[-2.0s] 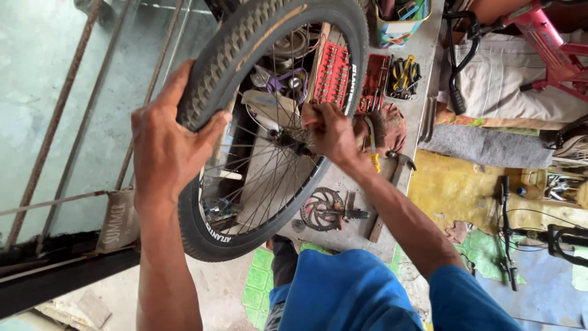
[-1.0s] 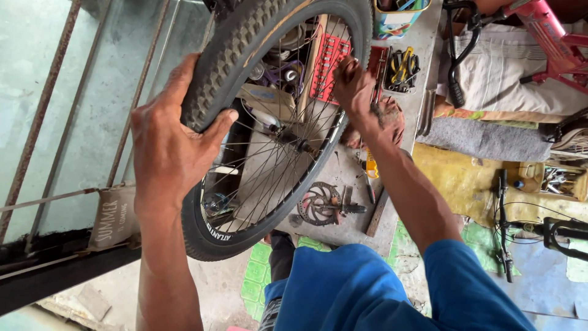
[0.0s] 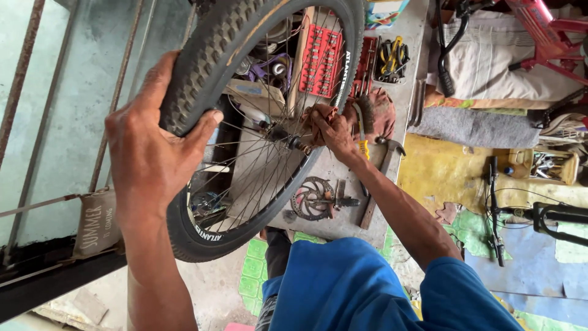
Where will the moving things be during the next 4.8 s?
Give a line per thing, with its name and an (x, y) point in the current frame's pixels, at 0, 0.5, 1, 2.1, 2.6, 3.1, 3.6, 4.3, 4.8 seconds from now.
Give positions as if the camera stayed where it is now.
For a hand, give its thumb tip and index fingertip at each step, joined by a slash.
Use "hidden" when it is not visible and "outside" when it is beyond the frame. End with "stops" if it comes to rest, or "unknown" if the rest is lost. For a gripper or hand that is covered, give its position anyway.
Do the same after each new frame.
small reddish-orange rag: (318, 120) (318, 122) (316, 130) (310, 133) (319, 127) (312, 141) (311, 149) (306, 155) (310, 158)
right hand: (315, 112)/(310, 114) (313, 122)/(314, 132) (322, 133)/(313, 135) (306, 131)/(305, 136) (317, 122)/(314, 127) (314, 141)/(309, 139) (307, 141)/(304, 133) (301, 156)/(297, 154) (303, 161)/(304, 156)

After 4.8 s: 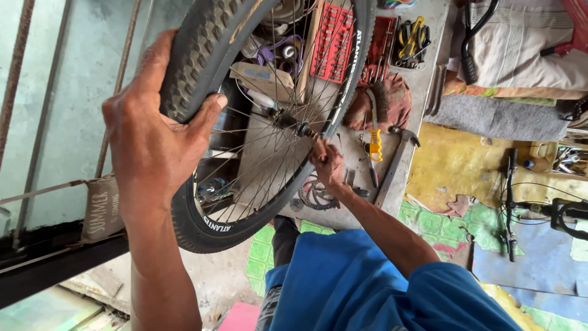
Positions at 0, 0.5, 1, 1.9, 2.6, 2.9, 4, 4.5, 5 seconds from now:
bicycle wheel with black knobby tire: (283, 119) (282, 116) (280, 116) (274, 114) (282, 119) (283, 119) (264, 127) (256, 131) (246, 133)
small reddish-orange rag: (319, 147) (318, 149) (301, 158) (295, 153) (298, 164) (297, 176) (290, 168) (302, 150) (269, 182)
left hand: (222, 96)/(179, 26) (220, 93)/(182, 31) (219, 97)/(177, 33) (201, 101)/(164, 43) (217, 101)/(180, 39) (214, 97)/(177, 29) (226, 92)/(186, 58) (231, 67)/(192, 36) (218, 66)/(179, 24)
right hand: (312, 150)/(313, 145) (315, 147)/(311, 138) (300, 160)/(302, 148) (299, 150)/(294, 159) (298, 164)/(296, 163) (296, 178)/(293, 169) (284, 166)/(278, 171) (300, 164)/(298, 152) (264, 190)/(262, 190)

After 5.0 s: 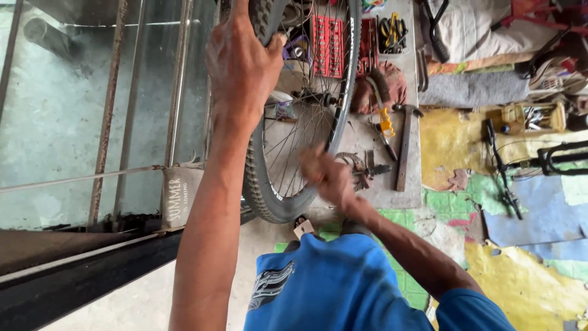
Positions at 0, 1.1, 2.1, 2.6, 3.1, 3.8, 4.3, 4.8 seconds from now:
bicycle wheel with black knobby tire: (306, 95) (321, 96) (329, 99) (330, 101) (324, 96) (348, 65) (345, 56) (345, 55)
small reddish-orange rag: (311, 162) (291, 173) (324, 154) (309, 136) (311, 178) (359, 133) stops
small wooden brush: (369, 162) (369, 162) (369, 162) (369, 162) (369, 162) (369, 162) (369, 161) (355, 152)
left hand: (280, 37)/(249, 2) (289, 41)/outside (299, 59)/outside (306, 66)/(268, 9) (301, 58)/outside (308, 55)/(286, 13) (307, 54)/(286, 0) (309, 46)/outside
right hand: (311, 166)/(309, 166) (290, 173)/(282, 170) (327, 154)/(321, 141) (313, 140)/(316, 114) (315, 185)/(312, 170) (369, 159)/(373, 157) (361, 173)/(364, 177) (375, 158)/(364, 149)

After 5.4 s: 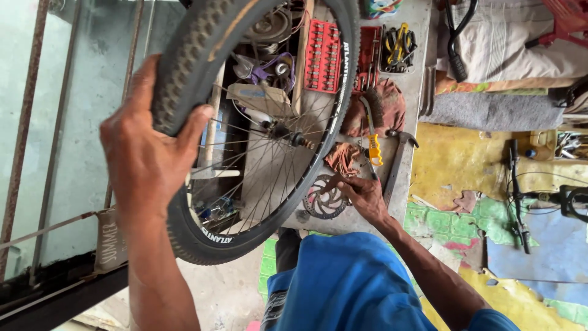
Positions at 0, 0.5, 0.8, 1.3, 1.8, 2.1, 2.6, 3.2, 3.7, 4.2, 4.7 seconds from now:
bicycle wheel with black knobby tire: (277, 130) (277, 131) (278, 133) (282, 128) (278, 128) (278, 130) (280, 130) (279, 131) (284, 136) (285, 140) (280, 140)
small wooden brush: (332, 184) (329, 156) (313, 128) (303, 130) (305, 131) (327, 122) (322, 127) (315, 127) (318, 131) (320, 134) (324, 125)
left hand: (208, 107)/(165, 59) (187, 125)/(135, 75) (188, 126)/(136, 80) (195, 123)/(149, 76) (187, 122)/(141, 78) (187, 133)/(139, 86) (193, 142)/(145, 93) (193, 144)/(141, 91) (207, 148)/(154, 94) (213, 158)/(158, 105) (202, 157)/(150, 105)
right hand: (341, 182)/(340, 185) (327, 159)/(325, 163) (311, 139)/(308, 125) (307, 141)/(299, 125) (312, 133)/(303, 118) (323, 125)/(313, 103) (324, 130)/(312, 110) (325, 127)/(311, 112) (324, 135)/(310, 121) (325, 139)/(315, 127) (326, 130)/(318, 119)

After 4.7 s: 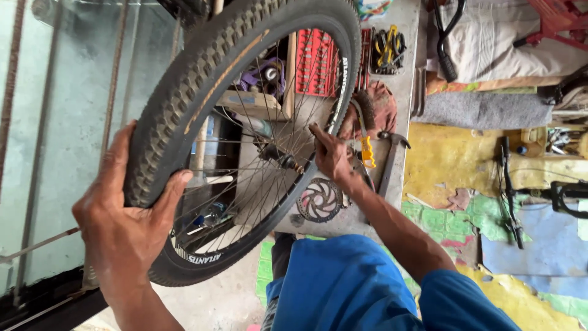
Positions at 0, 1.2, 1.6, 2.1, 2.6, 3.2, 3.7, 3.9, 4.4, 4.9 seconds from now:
bicycle wheel with black knobby tire: (267, 151) (272, 151) (270, 153) (271, 154) (275, 152) (264, 149) (266, 142) (265, 139) (252, 135) (240, 134)
small wooden brush: (315, 130) (314, 134) (329, 107) (317, 134) (304, 147) (322, 124) (320, 123) (303, 133) (309, 133) (309, 129)
left hand: (188, 171)/(132, 121) (202, 169)/(143, 120) (199, 172)/(139, 123) (201, 172)/(143, 123) (197, 166)/(140, 117) (182, 163)/(128, 116) (177, 146)/(125, 99) (170, 141)/(124, 96) (152, 127)/(104, 86) (139, 114)/(96, 89)
right hand: (317, 135)/(309, 125) (317, 142)/(308, 126) (326, 105)/(319, 96) (321, 144)/(308, 128) (307, 159)/(302, 141) (320, 125)/(312, 114) (319, 128)/(312, 110) (302, 139)/(300, 121) (308, 139)/(305, 120) (309, 132)/(303, 114)

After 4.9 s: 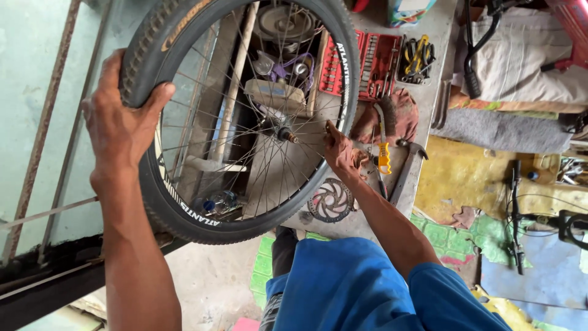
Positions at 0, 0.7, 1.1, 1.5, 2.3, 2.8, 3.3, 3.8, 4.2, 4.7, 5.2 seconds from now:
small wooden brush: (330, 128) (314, 125) (335, 127) (337, 126) (311, 138) (334, 134) (333, 136) (339, 140) (326, 142) (328, 142) (308, 142)
left hand: (175, 91)/(137, 61) (165, 89)/(125, 78) (163, 94)/(118, 74) (157, 94)/(117, 74) (159, 97)/(121, 77) (158, 97)/(122, 85) (159, 97)/(127, 92) (174, 93)/(142, 90) (186, 98)/(136, 80) (195, 98)/(136, 67) (181, 128)/(133, 106)
right hand: (329, 131)/(326, 113) (315, 129)/(312, 113) (331, 129)/(327, 111) (330, 131)/(331, 110) (313, 143)/(301, 127) (336, 139)/(327, 127) (335, 138)/(322, 131) (339, 145)/(327, 134) (329, 149)/(319, 135) (330, 148)/(321, 133) (316, 150)/(298, 136)

